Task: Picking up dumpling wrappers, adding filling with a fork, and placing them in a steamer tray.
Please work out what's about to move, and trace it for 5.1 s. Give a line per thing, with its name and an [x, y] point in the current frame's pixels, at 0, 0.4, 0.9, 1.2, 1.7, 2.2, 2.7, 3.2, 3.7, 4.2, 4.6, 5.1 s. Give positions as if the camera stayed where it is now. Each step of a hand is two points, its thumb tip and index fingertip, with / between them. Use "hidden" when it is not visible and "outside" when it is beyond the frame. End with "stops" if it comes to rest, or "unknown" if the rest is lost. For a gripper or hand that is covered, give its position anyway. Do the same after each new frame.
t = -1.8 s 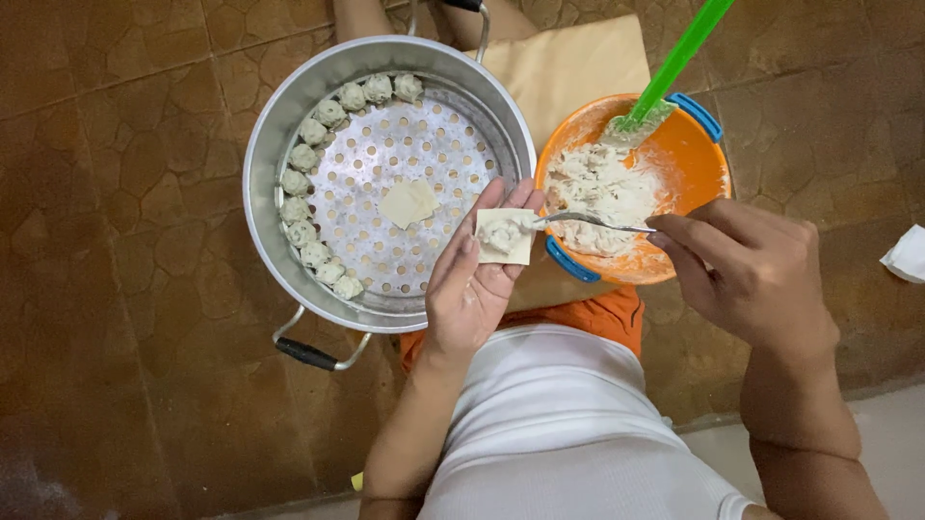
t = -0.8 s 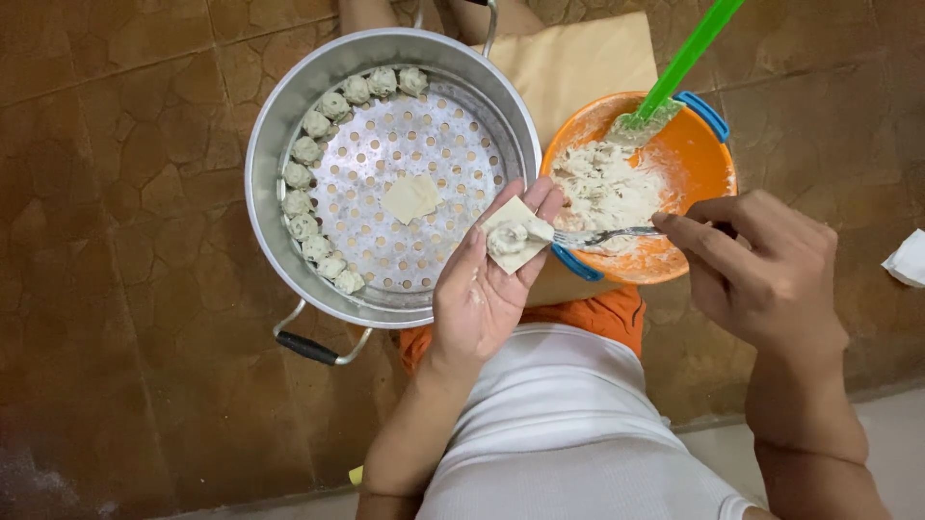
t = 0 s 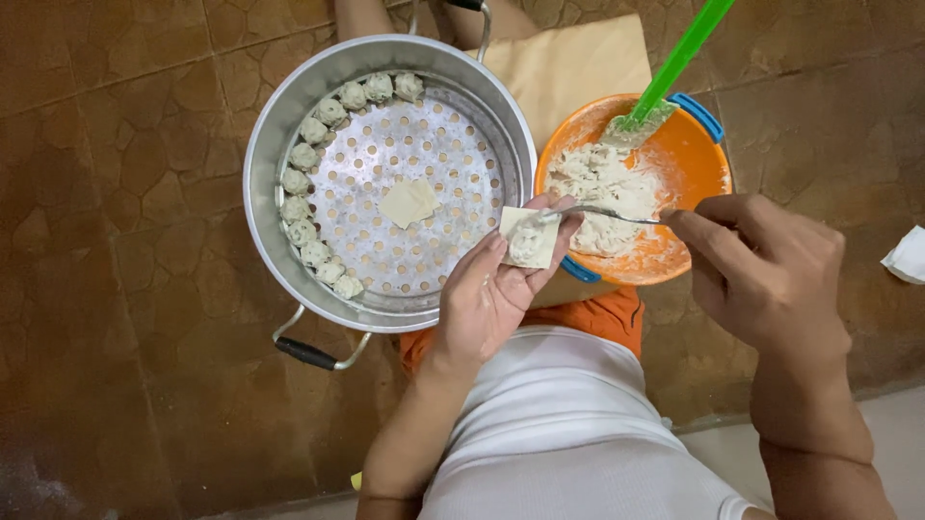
metal fork: [640, 221] [639, 214] [633, 221] [631, 221] [635, 224] [642, 229] [658, 225] [644, 225] [646, 231] [656, 238] [664, 234] [658, 227]
left hand: [504, 238]/[547, 201] [493, 234]/[532, 190] [502, 245]/[538, 200] [509, 237]/[540, 196] [500, 262]/[531, 197] [489, 230]/[528, 200] [513, 254]/[554, 204] [505, 232]/[550, 198] [514, 240]/[556, 200] [521, 275]/[555, 210] [510, 245]/[558, 213] [513, 278]/[547, 202]
right hand: [704, 215]/[671, 218] [714, 210]/[670, 210] [697, 209]/[652, 215] [694, 210]/[650, 213] [700, 209]/[661, 215] [722, 217]/[654, 218] [680, 218]/[672, 207] [732, 223]/[661, 220] [730, 223]/[660, 223] [744, 232]/[675, 232] [753, 225]/[683, 228] [746, 225]/[683, 220]

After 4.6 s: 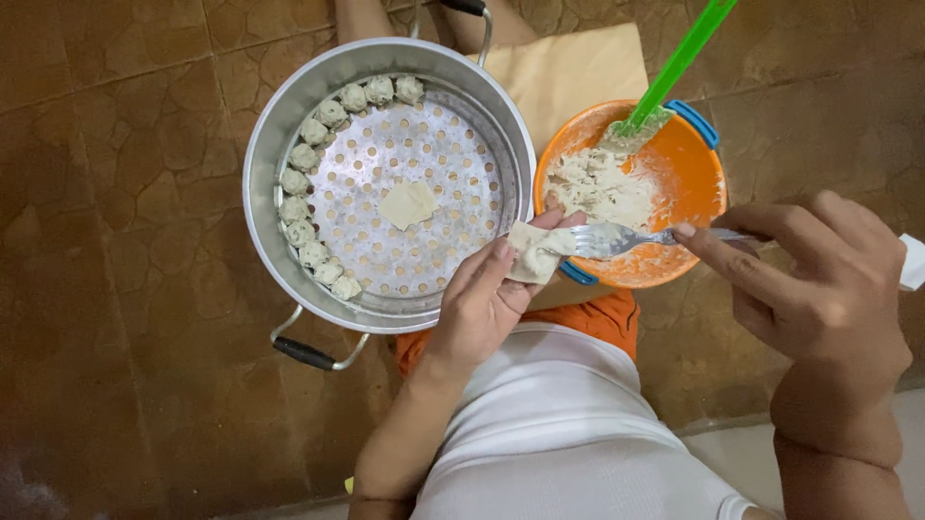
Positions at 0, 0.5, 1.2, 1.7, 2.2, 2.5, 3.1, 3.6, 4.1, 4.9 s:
metal fork: [659, 237] [654, 230] [625, 229] [627, 237] [623, 238] [621, 242] [627, 241] [639, 235] [622, 235] [631, 233]
square dumpling wrapper with filling: [535, 253] [530, 250] [503, 249] [508, 257] [508, 262] [501, 266] [514, 262] [501, 249] [513, 254] [517, 256]
left hand: [509, 247]/[556, 215] [512, 279]/[546, 205] [474, 244]/[512, 190] [475, 258]/[522, 204] [480, 254]/[521, 208] [471, 258]/[525, 219] [491, 249]/[534, 224] [469, 247]/[502, 208] [486, 252]/[529, 220] [492, 277]/[532, 219]
right hand: [746, 228]/[678, 231] [739, 228]/[678, 223] [723, 221]/[657, 227] [742, 216]/[663, 216] [725, 210]/[657, 218] [710, 224]/[646, 227] [712, 223]/[651, 228] [735, 225]/[671, 223] [713, 227]/[655, 227] [721, 224]/[651, 222]

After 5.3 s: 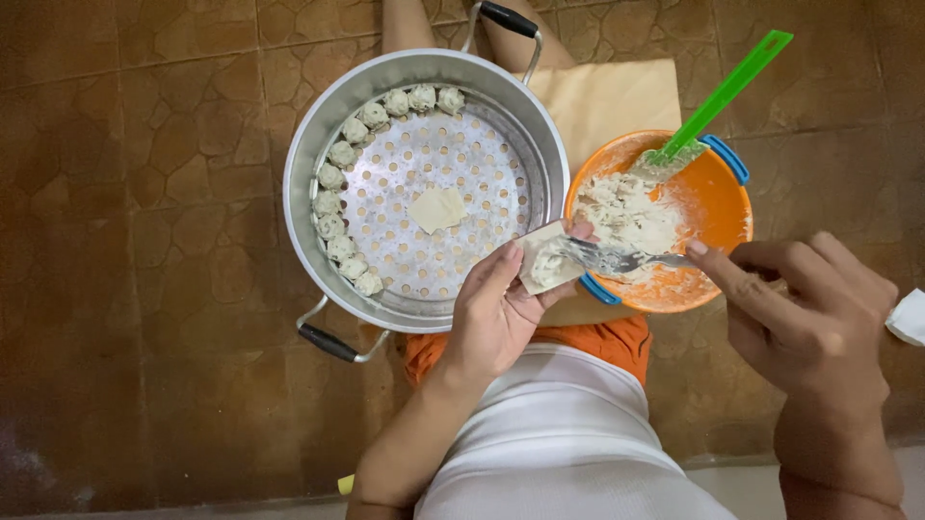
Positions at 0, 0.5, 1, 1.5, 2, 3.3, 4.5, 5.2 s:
metal fork: [669, 260] [655, 263] [672, 261] [665, 259] [667, 263] [681, 260] [659, 255] [642, 255]
left hand: [519, 248]/[570, 230] [530, 255]/[577, 228] [517, 252]/[562, 213] [520, 243]/[563, 210] [522, 268]/[566, 218] [525, 256]/[569, 214] [529, 264]/[558, 218] [532, 269]/[575, 233]
right hand: [764, 255]/[691, 250] [749, 266]/[678, 257] [775, 267]/[692, 258] [759, 271]/[692, 257] [757, 267]/[695, 256] [773, 268]/[713, 258] [745, 263]/[688, 249] [725, 253]/[674, 247]

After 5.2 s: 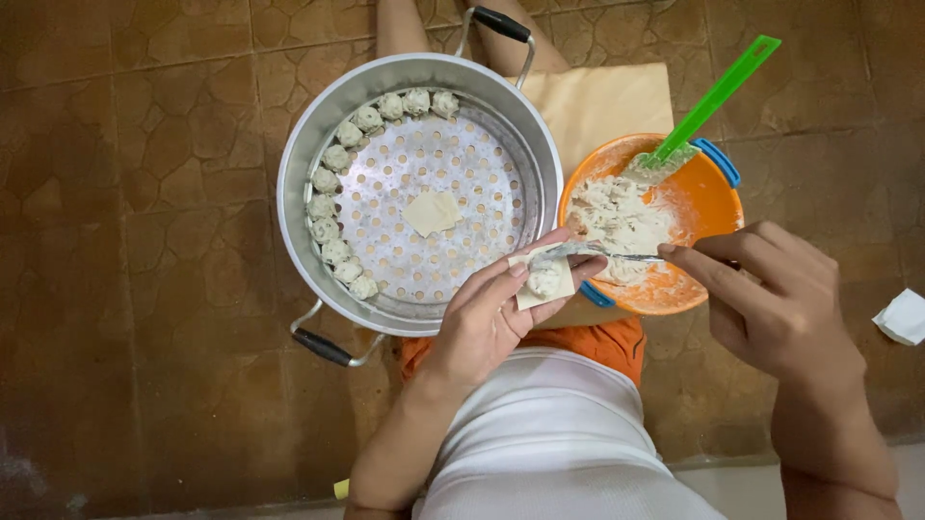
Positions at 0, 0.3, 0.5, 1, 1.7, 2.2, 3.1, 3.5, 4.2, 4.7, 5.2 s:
metal fork: [636, 257] [637, 258] [639, 258] [660, 268] [652, 266] [661, 262] [658, 266] [651, 267] [653, 263] [692, 249] [695, 246]
square dumpling wrapper with filling: [542, 277] [544, 282] [545, 284] [524, 263] [535, 267] [545, 272] [534, 263] [536, 257] [540, 260] [523, 249] [513, 248]
left hand: [526, 271]/[569, 235] [529, 276]/[574, 244] [532, 276]/[575, 247] [501, 258]/[542, 213] [516, 272]/[551, 225] [534, 301]/[562, 223] [504, 258]/[561, 217] [498, 239]/[561, 208] [511, 250]/[558, 218] [484, 229]/[547, 206] [471, 225]/[533, 199]
right hand: [717, 255]/[667, 248] [719, 255]/[666, 250] [728, 253]/[673, 245] [746, 270]/[696, 267] [744, 269]/[677, 257] [743, 271]/[690, 252] [750, 277]/[697, 261] [738, 275]/[674, 261] [738, 269]/[677, 252] [776, 263]/[721, 248] [731, 264]/[717, 238]

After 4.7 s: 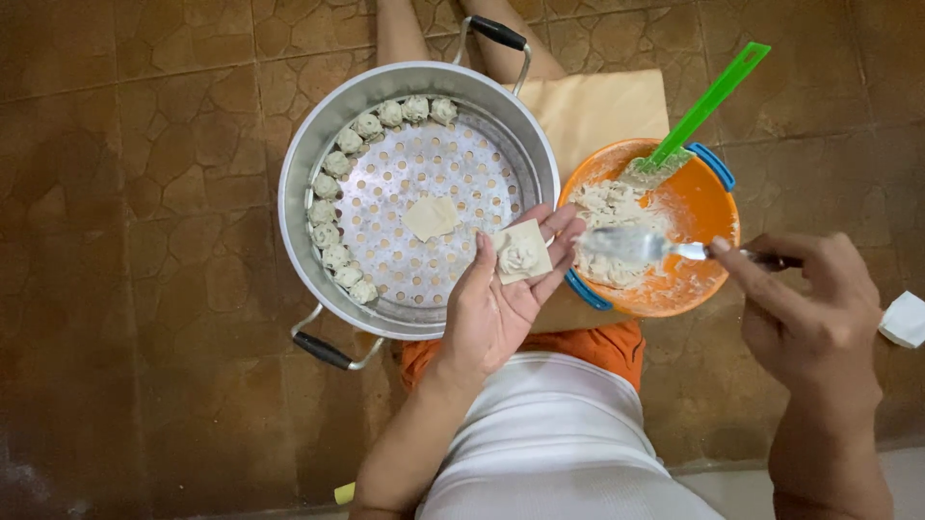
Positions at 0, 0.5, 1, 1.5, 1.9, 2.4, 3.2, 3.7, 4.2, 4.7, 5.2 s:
left hand: [482, 233]/[545, 210] [469, 229]/[530, 203] [480, 236]/[528, 201] [468, 235]/[507, 197] [475, 240]/[508, 197] [477, 249]/[505, 200] [472, 303]/[480, 236] [502, 279]/[523, 264] [509, 267]/[518, 252] [514, 267]/[515, 254] [514, 282]/[523, 259]
right hand: [772, 265]/[716, 250] [728, 267]/[714, 241] [540, 286]/[567, 226] [504, 292]/[510, 223] [503, 284]/[502, 225] [503, 274]/[510, 226] [516, 275]/[522, 213] [526, 282]/[523, 220] [531, 279]/[564, 188] [532, 283]/[563, 208] [526, 284]/[546, 218]

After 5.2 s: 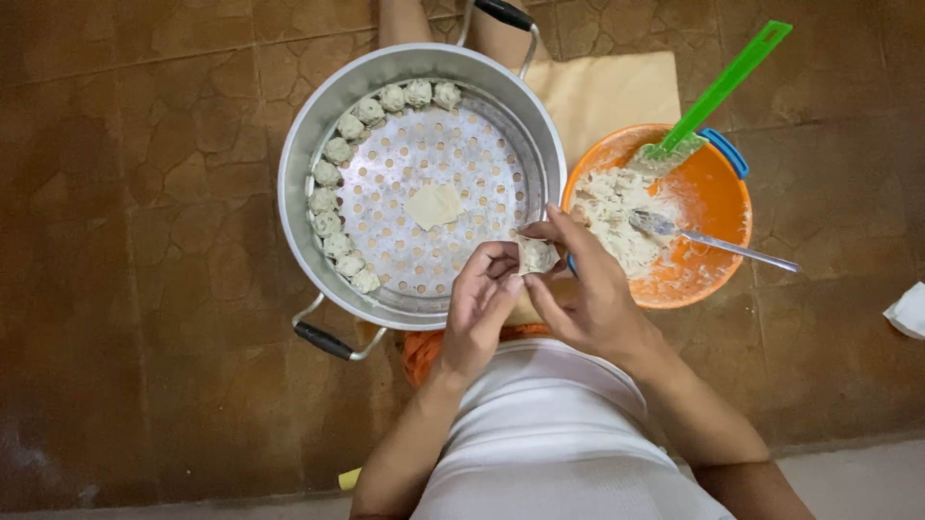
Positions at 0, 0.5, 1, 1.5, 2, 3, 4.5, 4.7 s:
metal fork: [714, 243] [714, 243] [711, 244] [723, 214] [695, 202] [705, 225] [692, 215] [693, 217]
square dumpling wrapper with filling: [536, 254] [510, 264] stops
left hand: [518, 275]/[527, 251] [485, 213]/[554, 206] [495, 215]/[543, 208] stops
right hand: [530, 277]/[551, 209] [512, 285]/[495, 242] [724, 261]/[740, 233] [755, 227]/[754, 230] [729, 230]/[714, 218] [722, 248]/[694, 220] [688, 212]/[705, 217] [693, 216]/[711, 221]

